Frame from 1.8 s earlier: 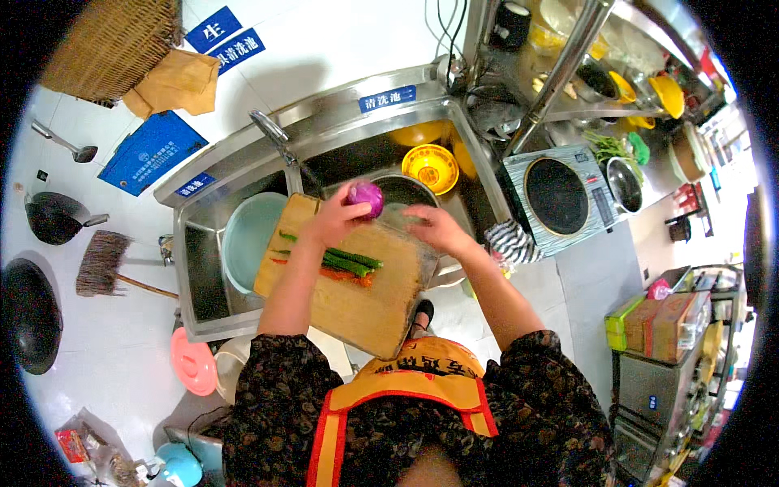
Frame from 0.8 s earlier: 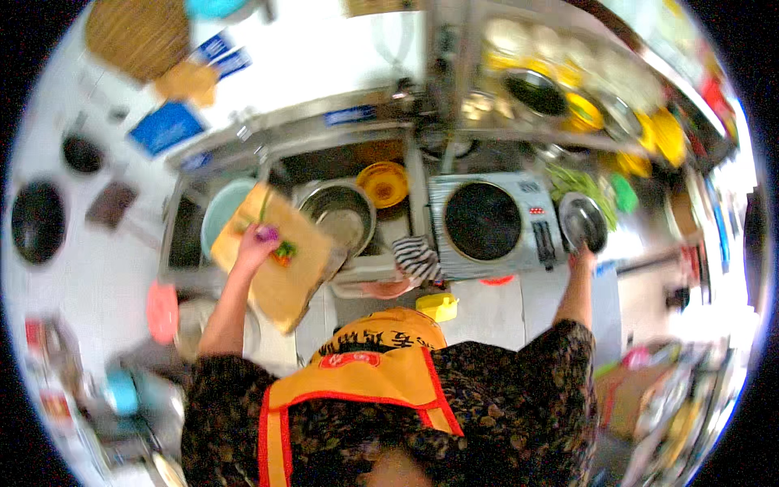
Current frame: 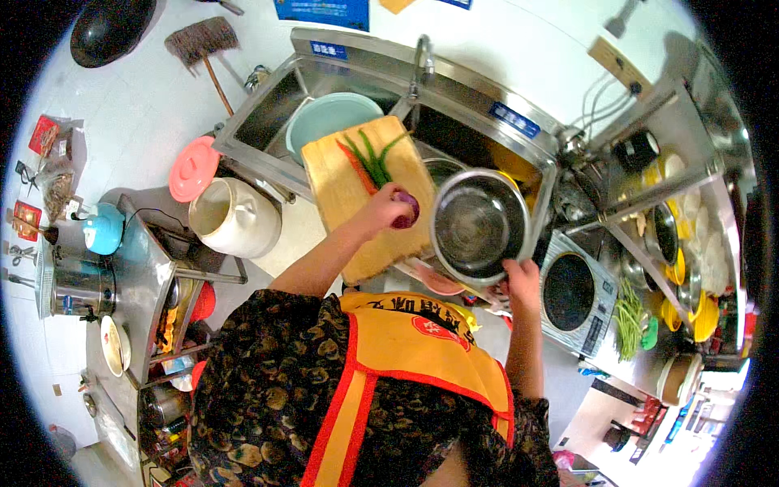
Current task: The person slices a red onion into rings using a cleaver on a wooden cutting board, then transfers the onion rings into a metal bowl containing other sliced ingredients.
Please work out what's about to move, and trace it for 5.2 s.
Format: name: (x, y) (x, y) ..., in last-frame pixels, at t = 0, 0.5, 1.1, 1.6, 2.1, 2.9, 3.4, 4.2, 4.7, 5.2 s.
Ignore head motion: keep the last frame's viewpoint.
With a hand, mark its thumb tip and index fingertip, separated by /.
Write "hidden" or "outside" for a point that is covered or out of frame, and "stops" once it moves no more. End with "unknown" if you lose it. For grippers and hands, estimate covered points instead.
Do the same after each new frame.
red onion: (404, 209) (328, 195) (282, 216) (177, 270) (162, 294) (294, 143) (398, 114) (439, 64) (368, 123) (334, 185)
stainless steel bowl: (480, 226) (455, 135) (271, 151) (131, 235) (119, 266) (119, 252) hidden hidden hidden hidden
steel cleaver: hidden hidden hidden hidden hidden hidden outside outside (490, 73) (365, 190)
left hand: (410, 211)/(408, 196) (327, 186)/(333, 186) (281, 186)/(294, 194) (162, 261)/(172, 262) (146, 283)/(162, 281) (289, 129)/(302, 133) (395, 97)/(412, 106) (436, 52)/(448, 63) (364, 117)/(377, 119) (343, 190)/(334, 174)
right hand: (510, 262)/(511, 267) (466, 176)/(441, 169) (349, 169)/(352, 172) (197, 211)/(201, 210) (192, 229)/(195, 230) (322, 151)/(321, 147) (493, 53)/(494, 60) (567, 1)/(585, 11) (487, 126)/(505, 127) (369, 223)/(376, 220)

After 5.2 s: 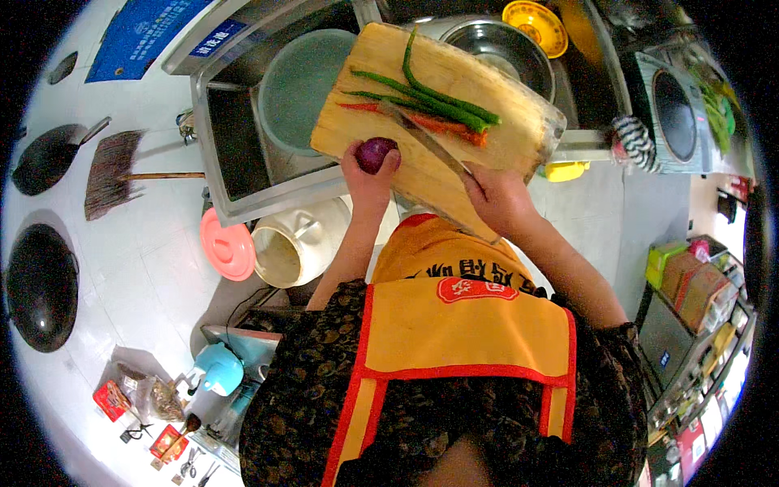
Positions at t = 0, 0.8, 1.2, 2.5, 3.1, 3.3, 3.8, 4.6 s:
red onion: (376, 155) (381, 161) (381, 160) (377, 161) (368, 153) (371, 153) (373, 151) (350, 130)
steel cleaver: (428, 142) (404, 159) (404, 155) (415, 141) (396, 155) (387, 151) (391, 145) (432, 123)
left hand: (392, 153)/(363, 143) (394, 167)/(369, 152) (398, 165)/(368, 150) (387, 169)/(367, 135) (385, 156)/(360, 138) (386, 159)/(359, 139) (389, 157)/(362, 139) (351, 134)/(336, 120)
right hand: (467, 178)/(467, 166) (452, 201)/(452, 190) (444, 189)/(445, 183) (456, 179)/(460, 173) (435, 187)/(438, 180) (432, 191)/(437, 185) (424, 176)/(432, 176) (465, 161)/(471, 162)

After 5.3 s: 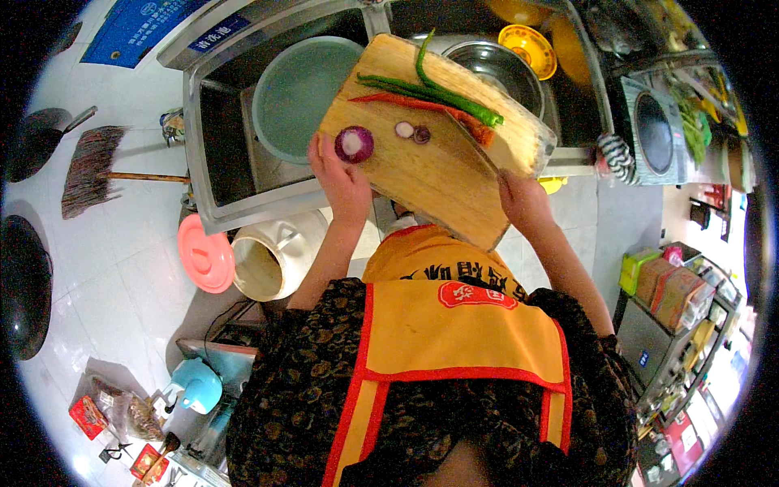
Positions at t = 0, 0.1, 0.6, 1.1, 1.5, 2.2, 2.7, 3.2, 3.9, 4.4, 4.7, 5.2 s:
red onion: (354, 144) (354, 144) (354, 144) (354, 144) (354, 144) (342, 150) (244, 210) (188, 330) (196, 381) (191, 371) (189, 366) (193, 362)
steel cleaver: (472, 144) (472, 144) (472, 149) (438, 147) (452, 142) (445, 135) stops
onion end trimmings: (413, 131) (413, 131) (417, 132) (379, 179) (239, 266) hidden hidden hidden hidden hidden hidden hidden
left hand: (351, 160)/(336, 135) (383, 164)/(372, 135) (430, 144)/(428, 133) (376, 174)/(381, 168) (246, 266)/(242, 268) (364, 148)/(354, 136) (282, 194)/(259, 182) (203, 315)/(190, 300) (202, 374)/(194, 357) (198, 357)/(189, 348) (198, 352)/(189, 344) (198, 350)/(195, 340)
right hand: (501, 182)/(503, 180) (499, 179)/(502, 179) (496, 184)/(502, 187) (471, 180)/(472, 173) (481, 183)/(475, 153) (352, 138)/(353, 127) (274, 186)/(272, 176) (197, 294)/(200, 288) (205, 305)/(205, 299) (201, 350)/(200, 340) (201, 346)/(199, 338) (199, 343)/(201, 336)

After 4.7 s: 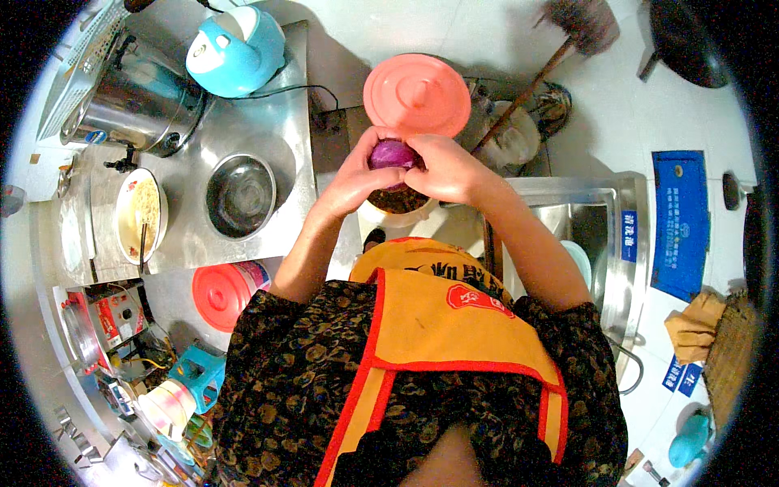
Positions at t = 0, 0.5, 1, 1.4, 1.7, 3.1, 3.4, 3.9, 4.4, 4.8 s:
red onion: (393, 158) (390, 160) (397, 171) (390, 166) (394, 175) (387, 148) (400, 142) (490, 174) (574, 329) (567, 407)
left hand: (403, 174)/(402, 138) (386, 151)/(394, 138) (389, 150)/(402, 146) (383, 135)/(405, 145) (395, 140)/(407, 151) (407, 168)/(389, 127) (412, 166)/(396, 118) (467, 162)/(482, 162) (565, 283)/(561, 299) (571, 375)/(563, 376)
right hand: (402, 171)/(402, 156) (408, 168)/(403, 157) (413, 166)/(410, 157) (412, 166)/(405, 146) (410, 178)/(406, 159) (416, 150)/(418, 146) (426, 134)/(416, 131) (508, 197)/(512, 190) (561, 321)/(570, 315) (557, 390)/(561, 388)

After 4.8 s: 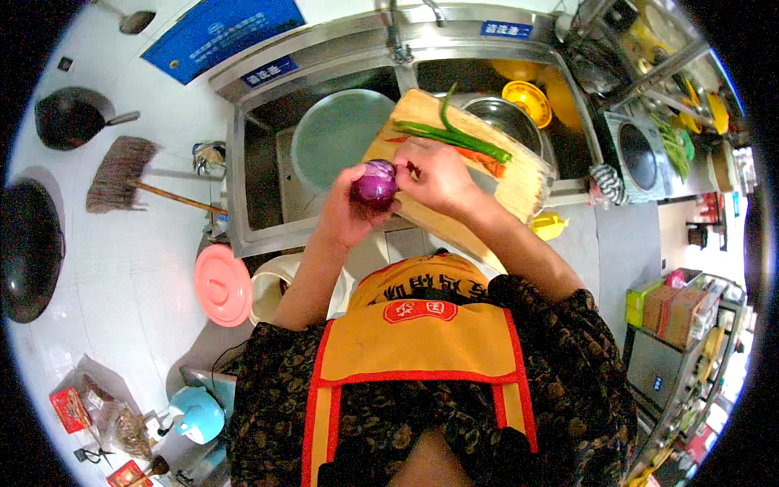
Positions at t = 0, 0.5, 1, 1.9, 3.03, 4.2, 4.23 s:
red onion: (376, 183) (435, 156) (417, 164) (375, 195) (434, 180) stops
steel cleaver: (482, 181) (482, 181) (482, 181) hidden (474, 162) (430, 170) (430, 171)
left hand: (358, 166)/(379, 163) (427, 131)/(453, 144) (406, 140)/(434, 151) (375, 191)/(384, 179) (442, 190)/(427, 166) (431, 183)/(417, 179) (432, 183)/(418, 180)
right hand: (404, 165)/(401, 159) (463, 160)/(468, 145) (447, 164)/(450, 157) (372, 138)/(354, 128) (495, 204)/(497, 205) (453, 195)/(462, 197) (453, 195)/(461, 197)

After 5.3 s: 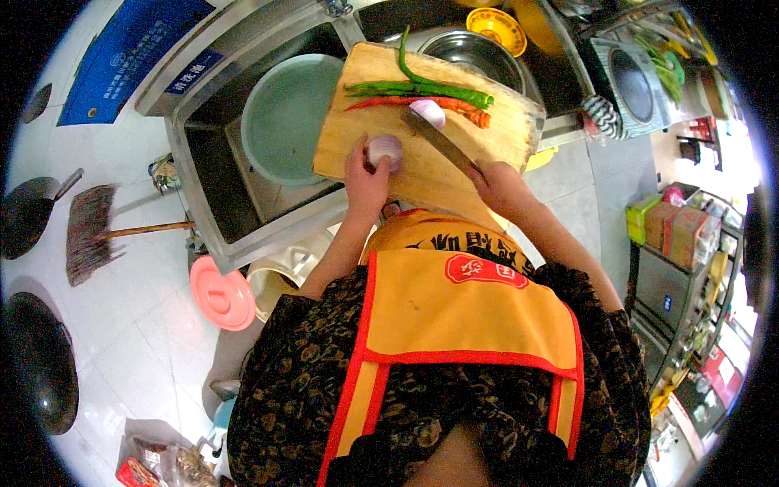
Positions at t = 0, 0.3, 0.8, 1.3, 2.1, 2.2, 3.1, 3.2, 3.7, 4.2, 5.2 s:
red onion: (385, 153) (381, 150) (382, 149) (382, 151) (389, 161) (388, 160) (427, 166) (436, 168) (435, 165) (436, 168) (421, 173)
steel cleaver: (439, 141) (401, 144) (387, 151) (381, 151) (414, 136) (416, 138) (463, 162) (465, 165) (452, 161) (455, 161) (465, 165)
left hand: (386, 158)/(368, 145) (377, 157)/(364, 155) (380, 158)/(362, 154) (378, 161)/(364, 159) (401, 170)/(383, 147) (398, 169)/(382, 145) (428, 169)/(422, 159) (437, 174)/(427, 158) (437, 169)/(423, 164) (443, 169)/(427, 166) (412, 178)/(401, 168)
right hand: (470, 172)/(478, 175) (439, 169)/(452, 175) (428, 172)/(445, 173) (418, 171)/(431, 171) (444, 160)/(455, 165) (448, 164)/(458, 169) (501, 204)/(494, 184) (503, 213)/(496, 192) (496, 202)/(490, 189) (491, 184)/(491, 182) (506, 192)/(507, 188)

